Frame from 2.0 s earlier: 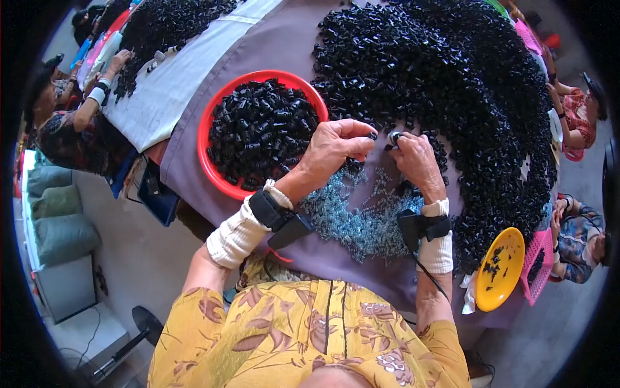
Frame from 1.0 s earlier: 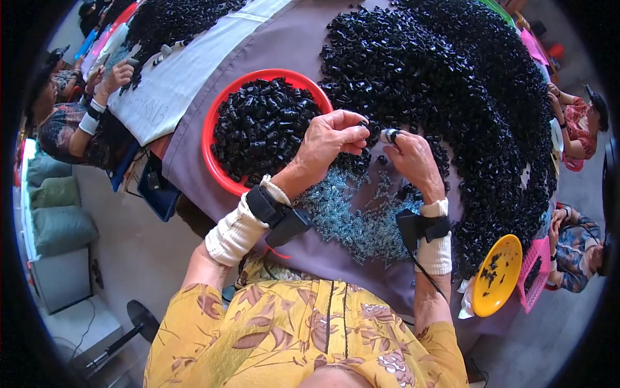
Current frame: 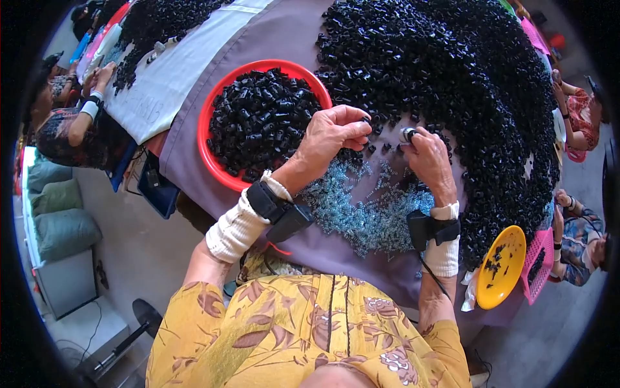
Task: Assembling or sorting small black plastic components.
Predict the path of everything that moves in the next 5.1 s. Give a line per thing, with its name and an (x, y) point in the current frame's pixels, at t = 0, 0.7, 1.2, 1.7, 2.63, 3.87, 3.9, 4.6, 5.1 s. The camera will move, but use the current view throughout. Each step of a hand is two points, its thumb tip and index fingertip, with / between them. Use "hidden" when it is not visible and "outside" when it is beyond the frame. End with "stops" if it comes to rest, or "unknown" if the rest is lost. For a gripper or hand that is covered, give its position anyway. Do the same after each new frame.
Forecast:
small black plastic clip: (366, 120) (393, 115) (398, 121) (404, 123) (401, 125) (393, 129) (392, 129) (398, 129) (400, 130)
left hand: (364, 123)/(366, 118) (388, 117)/(393, 112) (396, 124)/(397, 117) (402, 128)/(405, 118) (397, 133)/(403, 120) (385, 135)/(396, 125) (384, 134)/(395, 124) (390, 134)/(398, 125) (392, 130)/(398, 126)
right hand: (406, 148)/(411, 147) (397, 125)/(399, 113) (404, 137)/(412, 141) (419, 129)/(421, 124) (412, 131)/(418, 125) (401, 138)/(403, 134) (401, 137)/(403, 134) (406, 137)/(409, 138) (392, 144)/(406, 145)

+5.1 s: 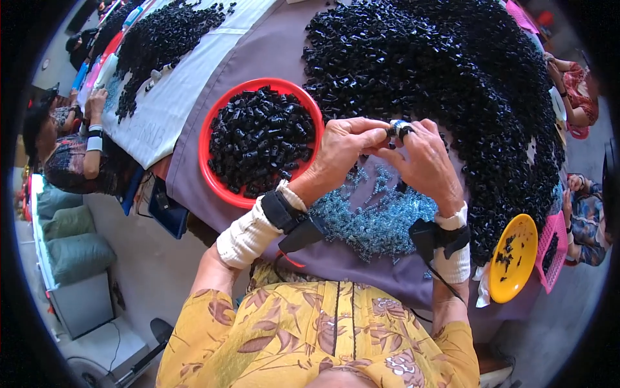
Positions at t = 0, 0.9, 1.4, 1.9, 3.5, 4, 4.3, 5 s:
left hand: (382, 133)/(388, 128) (372, 122)/(383, 140) (358, 114)/(373, 124) (293, 108)/(316, 119) (364, 145)/(366, 135) (372, 155)/(374, 141) (369, 155)/(376, 143) (362, 149)/(370, 137)
right hand: (384, 148)/(399, 147) (385, 145)/(403, 151) (387, 135)/(405, 127) (395, 147)/(402, 143) (383, 154)/(389, 150) (379, 147)/(386, 144) (381, 148)/(387, 144) (371, 139)/(370, 127)

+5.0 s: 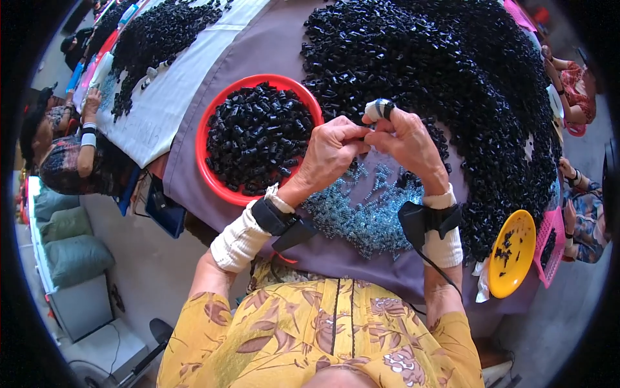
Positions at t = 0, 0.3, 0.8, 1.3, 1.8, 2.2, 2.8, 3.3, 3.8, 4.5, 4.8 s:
small black plastic clip: (369, 129) (355, 119) (358, 123) (354, 118) (358, 123) (372, 124) (378, 124) (377, 120) (381, 123) (375, 130) (374, 127)
left hand: (362, 144)/(369, 133) (354, 127)/(359, 115) (358, 129)/(362, 120) (355, 123)/(359, 116) (358, 127)/(362, 122) (371, 130)/(375, 121) (377, 129)/(381, 121) (377, 126)/(382, 117) (379, 131)/(382, 119) (371, 138)/(376, 125) (369, 134)/(375, 122)
right hand: (370, 134)/(369, 123) (373, 141)/(383, 139) (369, 148)/(375, 151) (373, 146)/(380, 146) (376, 138)/(381, 134) (382, 137)/(388, 129) (388, 136)/(392, 126) (393, 134)/(400, 126) (389, 130)/(395, 118) (385, 135)/(390, 125) (384, 132)/(387, 121)

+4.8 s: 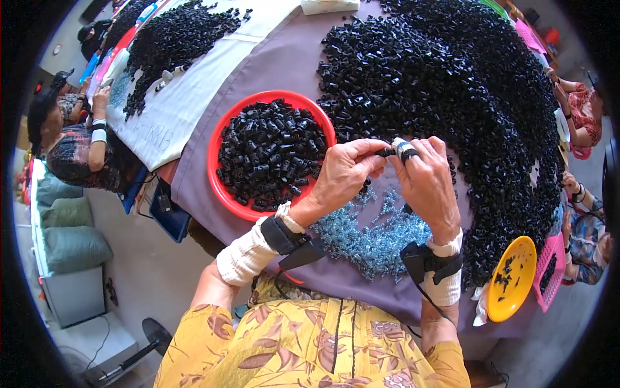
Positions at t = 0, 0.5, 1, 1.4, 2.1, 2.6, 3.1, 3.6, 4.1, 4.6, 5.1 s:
small black plastic clip: (386, 152) (386, 154) (386, 157) (386, 158) (396, 158) (405, 160) (398, 159) (396, 165) hidden hidden hidden
left hand: (380, 160)/(386, 148) (379, 162)/(387, 150) (377, 165)/(388, 153) (378, 165)/(389, 154) (391, 149)/(399, 158) (394, 150)/(401, 168) (389, 155)/(397, 169) (387, 161)/(392, 172) (304, 132)/(319, 152) (348, 148)/(355, 156) (364, 154)/(368, 153)
right hand: (395, 158)/(399, 148) (392, 162)/(397, 153) (394, 163)/(398, 161) (395, 165)/(398, 163) (386, 164)/(404, 160) (392, 164)/(406, 163) (384, 165)/(401, 161) (383, 172)/(400, 170) (395, 173)/(410, 175) (371, 181)/(381, 179) (381, 167)/(395, 171)

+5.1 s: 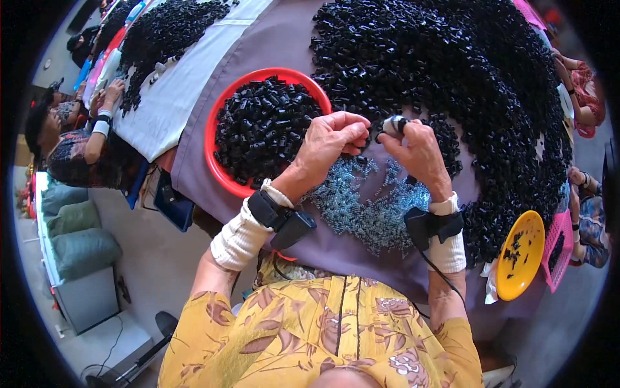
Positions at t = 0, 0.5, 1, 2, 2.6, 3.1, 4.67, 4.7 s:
small black plastic clip: (369, 130) (375, 125) (378, 130) (385, 137) (384, 117) (363, 107) stops
left hand: (362, 125)/(367, 124) (372, 129)/(377, 121) (378, 135)/(382, 126) (382, 142)/(388, 132) (378, 134)/(386, 123) (360, 111)/(365, 104) stops
right hand: (381, 138)/(395, 142) (405, 153)/(413, 155) (394, 157)/(396, 160) (394, 133)/(395, 124) (384, 124)/(384, 109) (364, 156)/(370, 152) (406, 120)/(412, 120) (403, 119)/(409, 119)

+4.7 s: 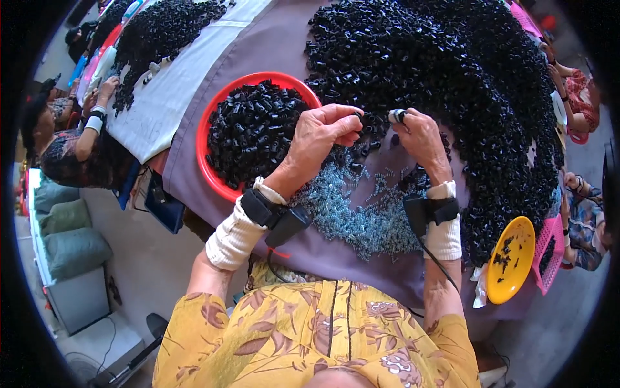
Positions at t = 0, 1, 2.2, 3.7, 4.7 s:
small black plastic clip: (357, 115) (382, 134) (385, 135) (387, 133) (390, 135)
left hand: (355, 118)/(359, 113) (378, 138)/(385, 132) (383, 140)/(388, 130) (382, 140)/(388, 127) (385, 142)/(393, 130)
right hand: (394, 126)/(400, 126) (390, 139)/(393, 135) (392, 142)/(402, 136) (395, 141)/(401, 138) (401, 141)/(404, 143)

